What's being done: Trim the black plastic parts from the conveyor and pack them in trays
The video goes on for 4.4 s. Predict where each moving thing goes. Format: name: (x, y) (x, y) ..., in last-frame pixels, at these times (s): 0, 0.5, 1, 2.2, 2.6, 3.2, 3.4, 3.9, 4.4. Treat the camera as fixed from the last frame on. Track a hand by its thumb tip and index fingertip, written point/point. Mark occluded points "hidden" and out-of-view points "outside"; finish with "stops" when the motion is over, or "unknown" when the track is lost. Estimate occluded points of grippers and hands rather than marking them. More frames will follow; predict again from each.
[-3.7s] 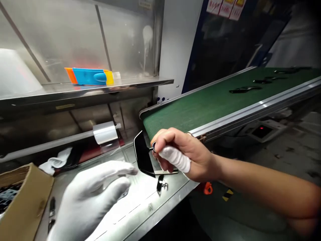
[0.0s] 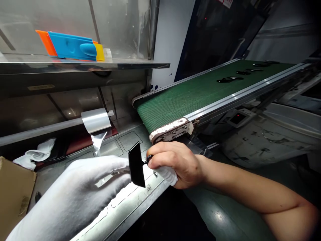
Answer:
glossy black plastic part: (136, 165) (141, 170) (162, 221) (171, 234) (171, 236) outside outside (157, 238) (157, 238)
left hand: (128, 181)/(130, 177) (133, 189)/(143, 178) (158, 235)/(157, 239) (167, 231)/outside (167, 234)/outside outside outside outside outside
right hand: (155, 179)/(149, 168) (157, 178)/(154, 164) (179, 227)/(173, 206) (174, 225)/(170, 218) (173, 228)/(169, 219) (174, 237)/(167, 220) (173, 238)/(165, 221) outside/(162, 223) (170, 235)/(162, 225)

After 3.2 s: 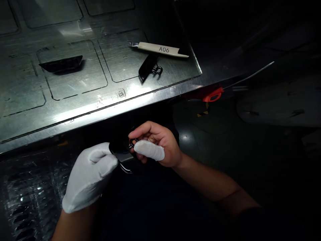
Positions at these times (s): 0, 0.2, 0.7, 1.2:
glossy black plastic part: (122, 156) (120, 155) (113, 146) (115, 147)
left hand: (120, 152)/(124, 158) (116, 154)/(122, 156) (115, 156)/(117, 152) (116, 156)/(118, 153)
right hand: (137, 153)/(133, 135) (135, 154)/(131, 136) (128, 155)/(124, 136) (132, 150)/(125, 138)

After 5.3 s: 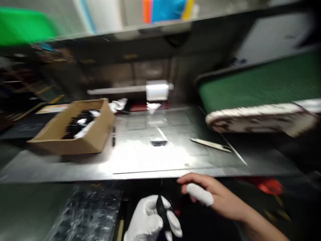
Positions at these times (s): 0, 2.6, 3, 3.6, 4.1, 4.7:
glossy black plastic part: (162, 213) hidden (181, 193) (176, 195) (179, 200) (186, 201)
cream trimming knife marked A06: (211, 144) (225, 140) (217, 146) (197, 194) (199, 200) (193, 202)
right hand: (187, 188)/(180, 182) (240, 165)/(222, 148) (225, 157)/(208, 146) (199, 206)/(183, 194) (198, 227)/(188, 206) (203, 232)/(186, 202)

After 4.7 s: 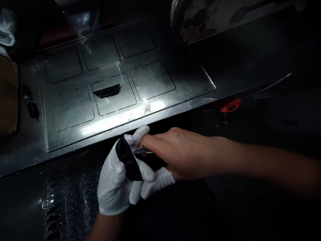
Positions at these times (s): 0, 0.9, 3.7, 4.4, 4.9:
glossy black plastic part: (128, 159) (129, 160) (149, 145) (141, 150) (146, 154)
cream trimming knife marked A06: (146, 151) (144, 154) hidden (151, 132) (153, 136)
left hand: (122, 161)/(138, 133) (122, 160)/(137, 138) (150, 146)/(151, 132) (142, 150)/(148, 140) (145, 150)/(155, 143)
right hand: (160, 169)/(142, 150) (161, 164)/(150, 155) (183, 127)/(156, 112) (176, 127)/(159, 125) (175, 127)/(161, 130)

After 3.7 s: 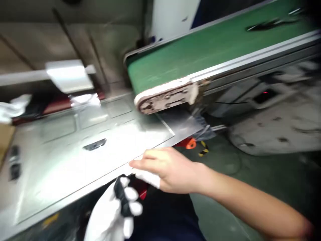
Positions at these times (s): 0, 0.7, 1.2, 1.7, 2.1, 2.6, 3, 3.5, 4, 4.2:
glossy black plastic part: (122, 196) (116, 202) (121, 205) (105, 207) (106, 207) (105, 201) (105, 198) (100, 197) (93, 200) (94, 199)
cream trimming knife marked A06: hidden (129, 180) (127, 185) (127, 186) (126, 187) (126, 189) (128, 192) (128, 192) (124, 191) (123, 192)
left hand: (122, 197)/(125, 182) (116, 203)/(123, 190) (119, 202)/(129, 192) (103, 207)/(112, 188) (105, 209)/(112, 189) (103, 201)/(112, 187) (104, 199)/(111, 185) (97, 195)/(102, 186) (98, 199)/(94, 189) (100, 197)/(95, 188)
right hand: (147, 173)/(128, 164) (144, 173)/(132, 173) (141, 175)/(133, 178) unknown

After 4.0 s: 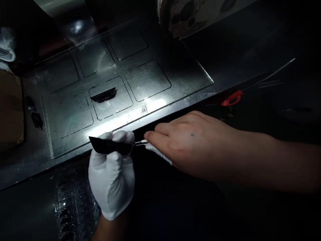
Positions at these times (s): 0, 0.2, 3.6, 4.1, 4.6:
glossy black plastic part: (111, 146) (114, 145) hidden hidden (94, 69)
cream trimming knife marked A06: (144, 142) (144, 143) (174, 64) stops

